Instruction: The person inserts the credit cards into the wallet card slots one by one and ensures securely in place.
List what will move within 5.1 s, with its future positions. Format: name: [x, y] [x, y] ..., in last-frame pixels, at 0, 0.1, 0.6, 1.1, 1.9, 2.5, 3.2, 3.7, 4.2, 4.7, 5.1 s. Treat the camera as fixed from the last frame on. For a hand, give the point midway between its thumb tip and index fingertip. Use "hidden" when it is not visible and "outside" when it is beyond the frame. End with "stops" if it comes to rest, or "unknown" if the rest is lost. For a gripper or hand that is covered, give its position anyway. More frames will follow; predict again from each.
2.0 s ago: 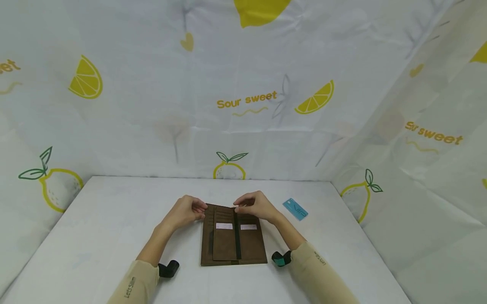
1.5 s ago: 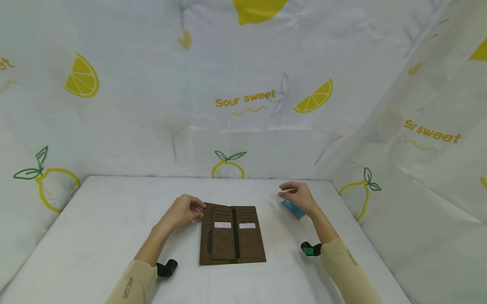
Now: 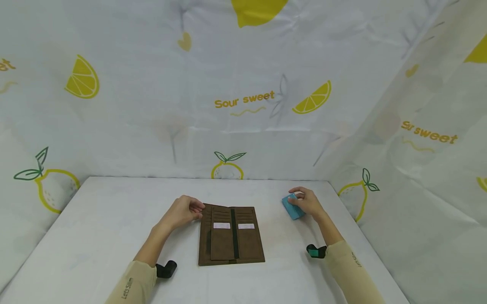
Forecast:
blue credit card: [293, 207] [293, 206] [288, 204] [280, 201] [274, 201] [265, 201] [252, 205] [249, 207] [246, 209] stops
right hand: [295, 197] [294, 197] [290, 194] [282, 191] [277, 191] [268, 192] [256, 195] [253, 198] [249, 200] stops

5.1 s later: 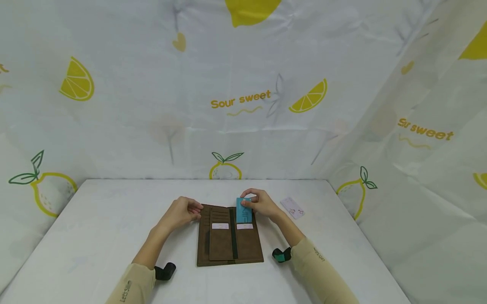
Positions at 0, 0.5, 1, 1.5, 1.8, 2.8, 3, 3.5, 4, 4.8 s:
blue credit card: [244, 210] [244, 211] [244, 212] [244, 212] [244, 212] [244, 216] [243, 217] stops
right hand: [247, 202] [247, 202] [246, 203] [246, 204] [246, 205] [246, 214] [246, 216] stops

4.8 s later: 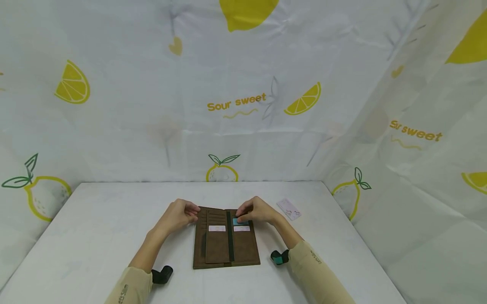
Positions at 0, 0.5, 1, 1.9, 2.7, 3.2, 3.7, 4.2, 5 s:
pale pink patterned card: [288, 209] [288, 209] [288, 209] [287, 209] [289, 210] [287, 205] [276, 202] [252, 201] [227, 206]
right hand: [243, 220] [246, 216] [270, 200] [290, 204] [292, 202] [289, 196] [278, 194] [255, 193] [230, 197]

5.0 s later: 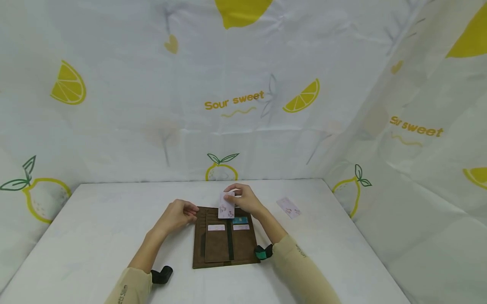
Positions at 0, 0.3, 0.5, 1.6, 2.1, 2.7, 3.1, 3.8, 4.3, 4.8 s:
pale pink patterned card: [227, 205] [221, 207] [218, 209] [216, 211] [216, 212] [216, 212] [216, 213] [217, 215] stops
right hand: [229, 196] [224, 198] [221, 199] [219, 202] [219, 202] [219, 205] [219, 206] [220, 210] [219, 213] [219, 218]

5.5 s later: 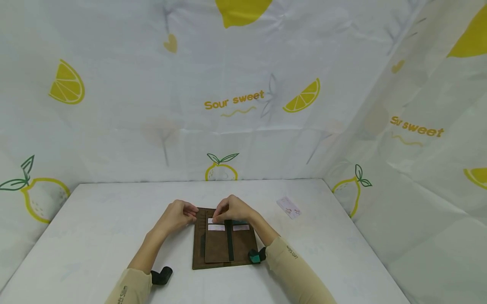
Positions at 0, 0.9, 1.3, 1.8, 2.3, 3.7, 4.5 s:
pale pink patterned card: [288, 208] [288, 208] [288, 208] [288, 208] [288, 207] [290, 206] [272, 202]
right hand: [219, 221] [227, 212] [257, 197] [290, 195] [291, 203] [297, 197] [279, 193]

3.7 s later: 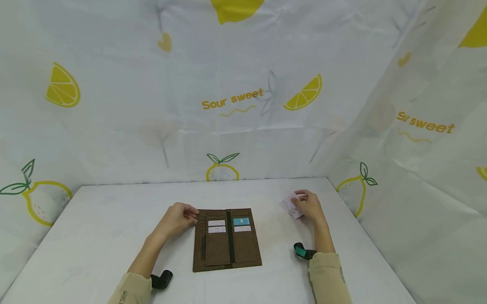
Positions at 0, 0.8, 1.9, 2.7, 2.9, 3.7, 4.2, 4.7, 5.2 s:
pale pink patterned card: [293, 206] [273, 203] [250, 207] [244, 208] [244, 209] [242, 210] stops
right hand: [300, 197] [281, 193] [258, 197] [252, 200] [251, 200] [252, 203] [251, 204] [251, 205] [250, 211]

